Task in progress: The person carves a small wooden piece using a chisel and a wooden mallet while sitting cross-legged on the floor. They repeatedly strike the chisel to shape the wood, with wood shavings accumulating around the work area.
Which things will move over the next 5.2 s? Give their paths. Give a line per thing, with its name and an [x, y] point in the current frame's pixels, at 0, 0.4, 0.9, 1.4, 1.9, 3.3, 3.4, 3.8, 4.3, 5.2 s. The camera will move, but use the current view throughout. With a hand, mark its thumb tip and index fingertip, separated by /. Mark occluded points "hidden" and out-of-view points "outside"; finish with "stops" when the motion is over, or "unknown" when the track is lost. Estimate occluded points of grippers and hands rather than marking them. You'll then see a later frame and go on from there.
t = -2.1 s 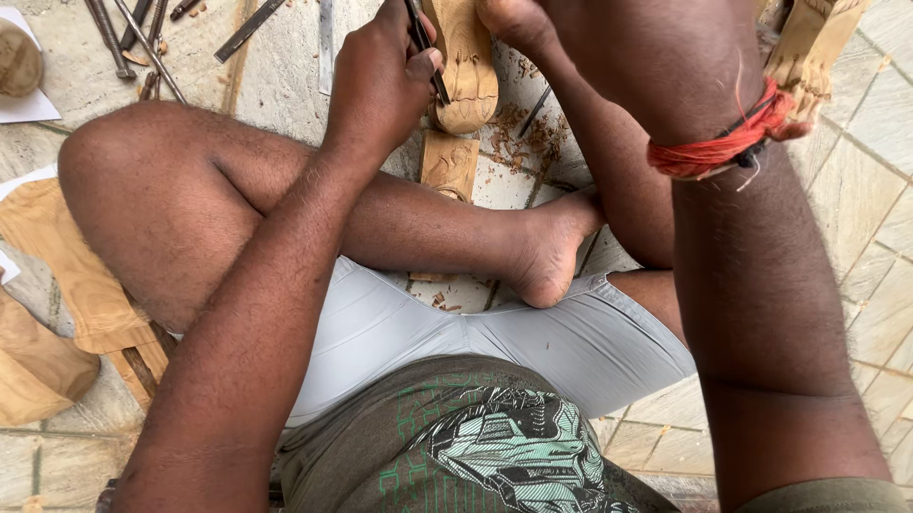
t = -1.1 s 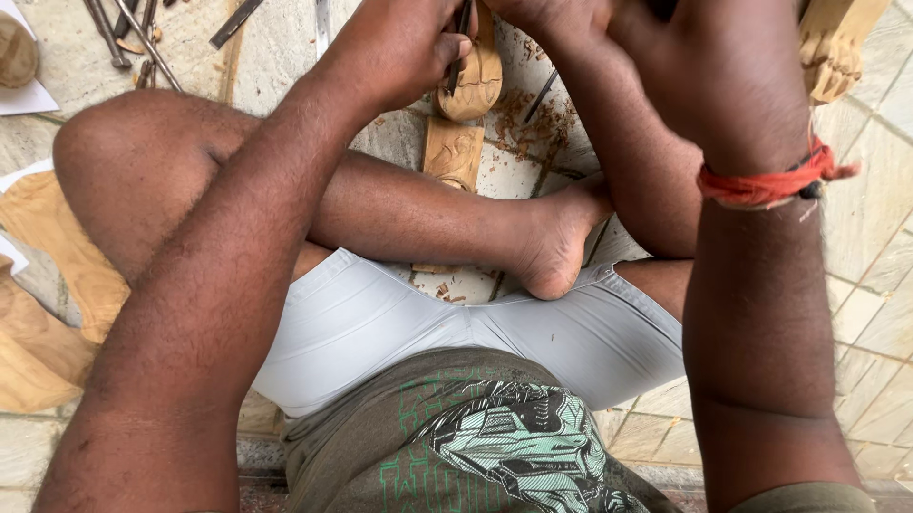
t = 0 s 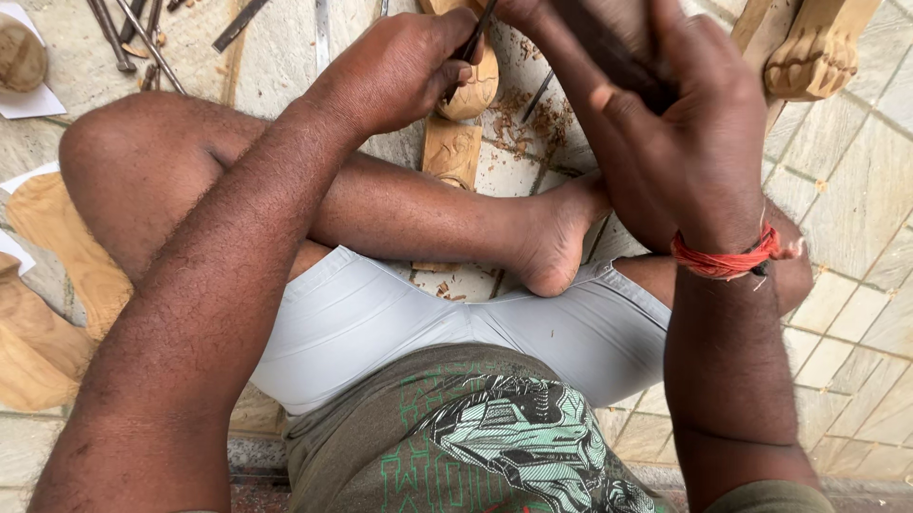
dark wooden mallet bar: [613, 36] [642, 42] [594, 38] [523, 34] [504, 37] [731, 65] [722, 69] [710, 74] [694, 79] [667, 85]
thin dark metal chisel: [475, 36] [470, 33] [455, 36] [439, 51] [429, 60] outside outside outside [446, 6] [465, 41]
left hand: [472, 73]/[466, 49] [465, 73]/[459, 55] [445, 71]/[441, 55] [445, 80]/[433, 63] [440, 80]/[421, 57] [483, 80]/outside [481, 79]/[435, 2] outside [458, 31]/outside [472, 40]/[474, 25]
right hand: [614, 87]/[625, 38] [615, 87]/[639, 47] [593, 115]/[636, 11] [582, 129]/[609, 30] [567, 129]/[588, 50] [682, 172]/[707, 105] [675, 175]/[707, 103] [672, 170]/[696, 103] [659, 161]/[683, 97] [639, 149]/[670, 83]

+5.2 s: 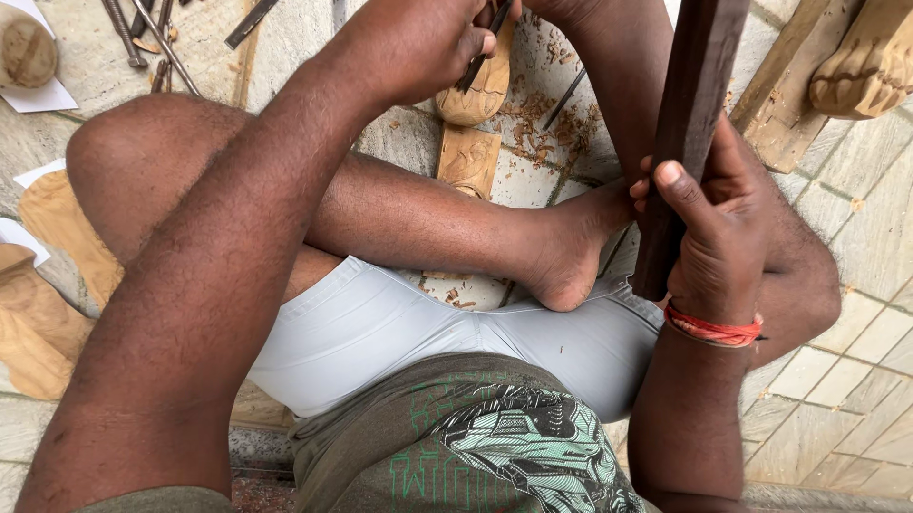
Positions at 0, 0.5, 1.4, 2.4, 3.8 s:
dark wooden mallet bar: [695, 100] [712, 41] [733, 23] [695, 17] [574, 32]
thin dark metal chisel: [485, 43] [481, 39] [480, 40] [470, 30] [444, 45]
left hand: [492, 41]/[496, 26] [490, 37]/[495, 9] [484, 43]/[480, 18] [461, 43]/[461, 10] [455, 59]/[442, 34]
right hand: [660, 166]/[698, 96] [674, 57]/[704, 4] [666, 30]/[679, 22] [643, 25]/[663, 25] [631, 94]/[620, 18]

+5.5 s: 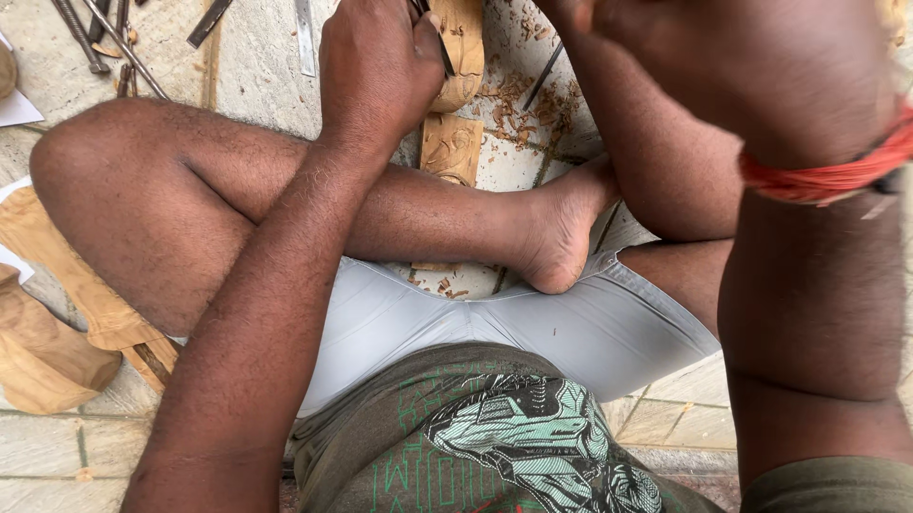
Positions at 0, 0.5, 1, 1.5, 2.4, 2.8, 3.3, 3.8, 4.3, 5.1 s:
dark wooden mallet bar: hidden hidden hidden [664, 16] [660, 41] [601, 55] [639, 60] [624, 60] [731, 91] [717, 90]
thin dark metal chisel: [434, 31] [443, 35] [448, 39] [457, 37] [470, 25] [485, 26] [505, 27] [506, 34] [419, 1] [489, 27]
left hand: [424, 23]/[411, 13] [429, 24]/[423, 19] [436, 19]/[432, 13] [458, 28]/[445, 12] [453, 36]/[468, 21] unknown

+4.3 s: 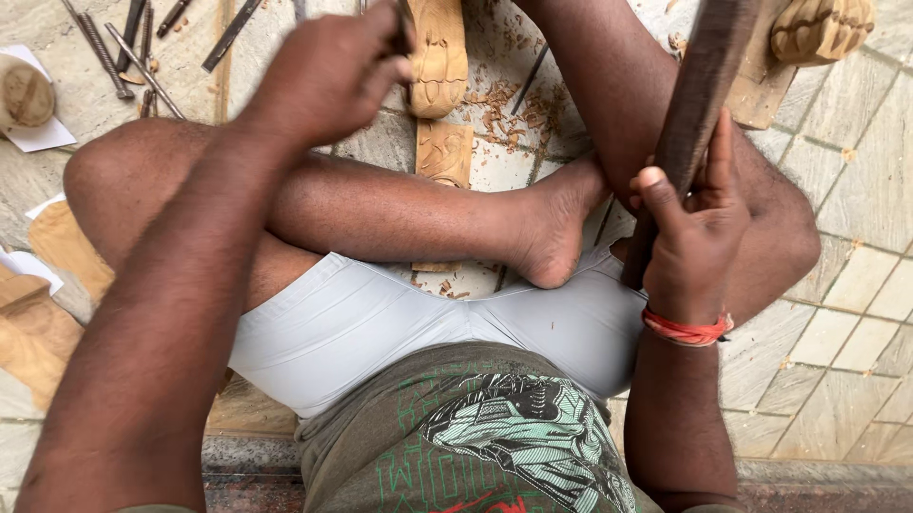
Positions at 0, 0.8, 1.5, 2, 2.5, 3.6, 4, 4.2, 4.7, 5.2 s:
dark wooden mallet bar: [699, 107] [686, 107] [640, 78] [610, 58] [670, 46] [564, 49] [588, 51] [524, 44] [614, 65] [591, 55]
thin dark metal chisel: [405, 29] [473, 51] [472, 43] [471, 38] [464, 35] [440, 46] [425, 53] [421, 54] [397, 51] [384, 51]
left hand: [412, 70]/[407, 42] [474, 56]/[484, 21] unknown
right hand: [645, 175]/[715, 113] [644, 172]/[701, 109] [616, 119]/[670, 26] [604, 106]/[636, 10] [624, 67]/[646, 35] [591, 94]/[597, 58] [590, 96]/[600, 42] [579, 117]/[572, 14] [598, 138]/[646, 19] [559, 110]/[593, 7]

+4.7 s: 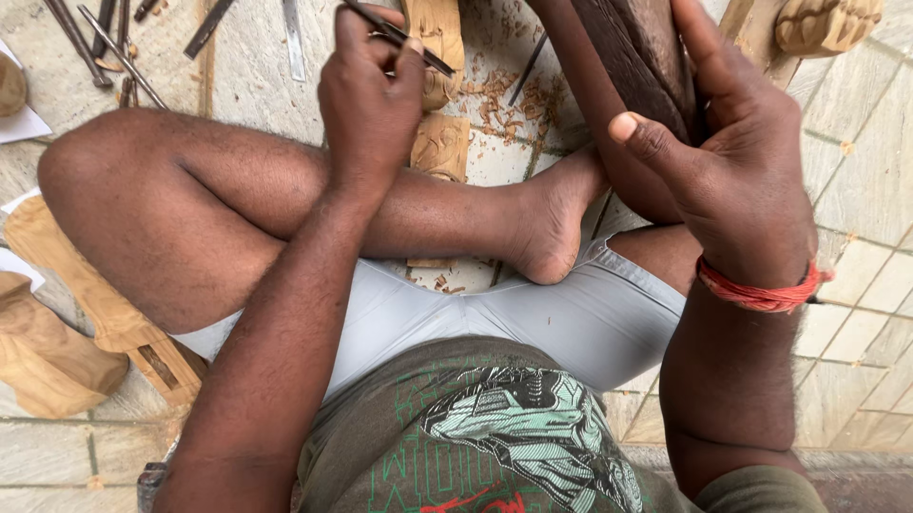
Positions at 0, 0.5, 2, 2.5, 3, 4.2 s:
dark wooden mallet bar: [639, 57] [618, 48] hidden hidden hidden [680, 78]
thin dark metal chisel: [399, 37] [385, 37] [449, 38] [465, 43] [468, 48] [490, 44]
left hand: [409, 45]/[384, 28] [410, 51]/[390, 30] [442, 41]/[426, 20] [450, 28]/[449, 11] [470, 45]/[458, 36] [462, 72]/[489, 42]
right hand: [622, 135]/[674, 6] [583, 106]/outside unknown

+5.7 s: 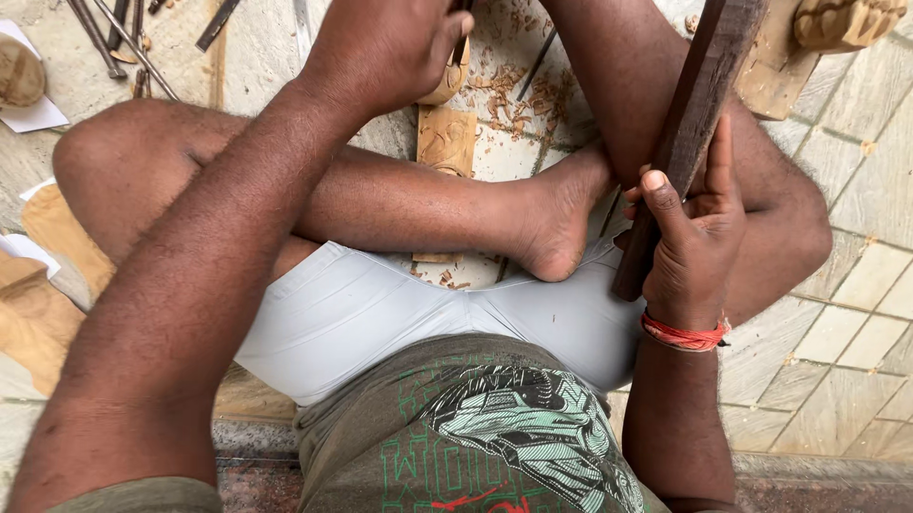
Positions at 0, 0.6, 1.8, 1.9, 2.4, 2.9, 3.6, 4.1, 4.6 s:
dark wooden mallet bar: [699, 114] [651, 83] [694, 107] [681, 108] [712, 145] [868, 277] [811, 250] [793, 218] [775, 182]
thin dark metal chisel: [462, 31] [450, 24] [398, 8] [395, 6] outside [458, 10] [435, 62] outside outside
carved wooden lion-paw leg: [448, 74] [448, 74] [448, 74] [448, 74] [448, 74] outside [449, 89] stops
left hand: [466, 30]/[450, 20] [452, 59]/[440, 7] [410, 24]/[396, 2] [407, 23]/[390, 2] [396, 4]/[401, 7] outside [440, 112]/[419, 79] outside [416, 0]/outside
right hand: [646, 182]/[718, 120] [578, 159]/[678, 60] [653, 172]/[690, 111] [650, 169]/[689, 106] [687, 191]/[704, 130] [820, 324]/[827, 278] [777, 294]/[808, 227] [755, 256]/[797, 200] [733, 224]/[779, 162]

